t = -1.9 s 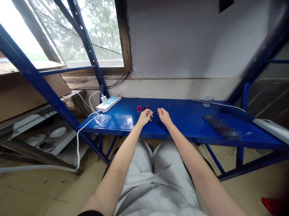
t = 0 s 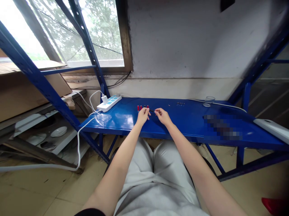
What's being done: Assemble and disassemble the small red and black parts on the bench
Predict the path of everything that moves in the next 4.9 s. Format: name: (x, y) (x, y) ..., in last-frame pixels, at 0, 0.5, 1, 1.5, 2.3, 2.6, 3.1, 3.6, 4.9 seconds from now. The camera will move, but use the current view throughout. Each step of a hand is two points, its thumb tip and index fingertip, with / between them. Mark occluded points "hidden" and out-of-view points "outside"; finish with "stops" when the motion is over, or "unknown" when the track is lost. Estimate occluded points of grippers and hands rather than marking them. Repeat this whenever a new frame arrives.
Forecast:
black plastic sleeve: (149, 111) (151, 111) (151, 112) (152, 113) (161, 109) (166, 106) stops
small metal plug body: (154, 111) (154, 109) (153, 111) (154, 111) (164, 106) (169, 105) (168, 105) (168, 108) (167, 108)
right hand: (155, 112)/(155, 111) (157, 110)/(155, 110) (154, 113)/(153, 113) (152, 115)/(153, 115) (160, 108)/(161, 110) (166, 107)/(167, 108) (165, 108)/(166, 108) (167, 110)/(167, 109) (147, 112)/(148, 111)

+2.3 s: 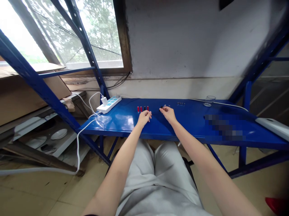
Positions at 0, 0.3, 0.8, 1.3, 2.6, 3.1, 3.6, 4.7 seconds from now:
black plastic sleeve: (161, 110) (166, 107) stops
left hand: (151, 112)/(151, 115) (152, 112)/(151, 116) (152, 112)/(151, 117) (152, 112)/(151, 116) (144, 109)/(145, 113) (144, 109)/(145, 113) (151, 111)/(150, 111) (149, 109)/(150, 111)
right hand: (160, 109)/(161, 111) (166, 108)/(167, 109) (165, 108)/(166, 109) (168, 110)/(167, 110) (147, 113)/(148, 111) (148, 111)/(149, 111) (156, 111)/(154, 110) (163, 107)/(161, 112)

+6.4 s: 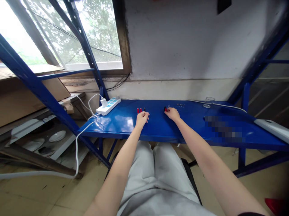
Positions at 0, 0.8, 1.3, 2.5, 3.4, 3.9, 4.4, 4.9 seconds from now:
black plastic sleeve: (144, 110) (144, 110) (144, 110) (145, 110) (151, 113) stops
small metal plug body: hidden hidden (144, 114) hidden (155, 114) (157, 114) stops
left hand: (149, 113)/(149, 115) (148, 113)/(149, 116) (140, 111)/(142, 113) (148, 113)/(144, 106) (150, 111)/(151, 111) (154, 113)/(155, 112) stops
right hand: (165, 112)/(166, 112) (167, 114)/(168, 114) (166, 113)/(168, 114) (161, 112)/(159, 112) (159, 113)/(158, 115) (159, 113)/(159, 118) (158, 113)/(159, 116) (158, 114)/(158, 115)

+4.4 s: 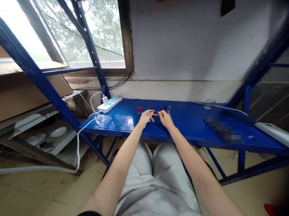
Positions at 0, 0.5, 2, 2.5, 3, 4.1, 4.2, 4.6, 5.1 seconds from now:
left hand: (154, 112)/(155, 111) (154, 112)/(154, 111) (150, 110)/(151, 116) (151, 110)/(151, 115) (152, 111)/(152, 115) (152, 109)/(152, 113) (153, 110)/(153, 111) (152, 110)/(152, 113) (149, 109)/(148, 115)

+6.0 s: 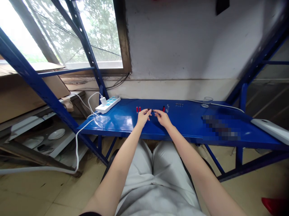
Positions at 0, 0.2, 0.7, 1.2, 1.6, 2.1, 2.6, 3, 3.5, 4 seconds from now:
black plastic sleeve: (149, 111) (148, 111) (149, 112) (149, 112) (153, 112) (163, 111) stops
small metal plug body: (154, 111) (153, 112) (167, 113) stops
left hand: (151, 110)/(151, 111) (149, 109)/(149, 110) (151, 110)/(150, 112) (152, 111)/(151, 113) (156, 112)/(154, 114) (164, 112)/(163, 113) (165, 113)/(163, 113) (165, 113)/(163, 113) (158, 112)/(157, 109) (142, 111)/(139, 104)
right hand: (156, 113)/(153, 111) (155, 114)/(154, 113) (166, 114)/(166, 115) (167, 113)/(168, 114) (167, 114)/(168, 115) (167, 114)/(168, 113) (168, 115)/(168, 112) (168, 115)/(168, 112) (169, 114)/(170, 111) (172, 113)/(170, 110)

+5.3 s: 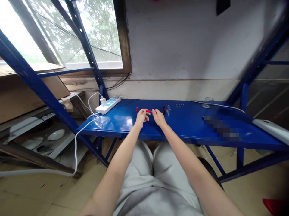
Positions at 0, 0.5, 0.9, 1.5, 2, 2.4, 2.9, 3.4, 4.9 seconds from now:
red plastic sleeve: (148, 111) (148, 111) (148, 111) (145, 110) (144, 110) (144, 110) (145, 110) (147, 110) (164, 114)
small metal plug body: (152, 112) (152, 112) (151, 113) (150, 112) (153, 111) (158, 113) (174, 116) (169, 116) (168, 116)
left hand: (146, 110)/(148, 110) (146, 109)/(147, 110) (146, 109)/(147, 111) (147, 110)/(147, 111) (147, 110)/(146, 111) (147, 110)/(147, 111) (148, 111)/(147, 112) (150, 112)/(149, 113) (165, 116)/(162, 116)
right hand: (153, 110)/(153, 115) (153, 112)/(153, 113) (152, 113)/(150, 113) (153, 114)/(151, 113) (155, 113)/(154, 112) (158, 115)/(158, 115) (172, 118)/(172, 118) (168, 116)/(169, 117) (168, 116)/(169, 117)

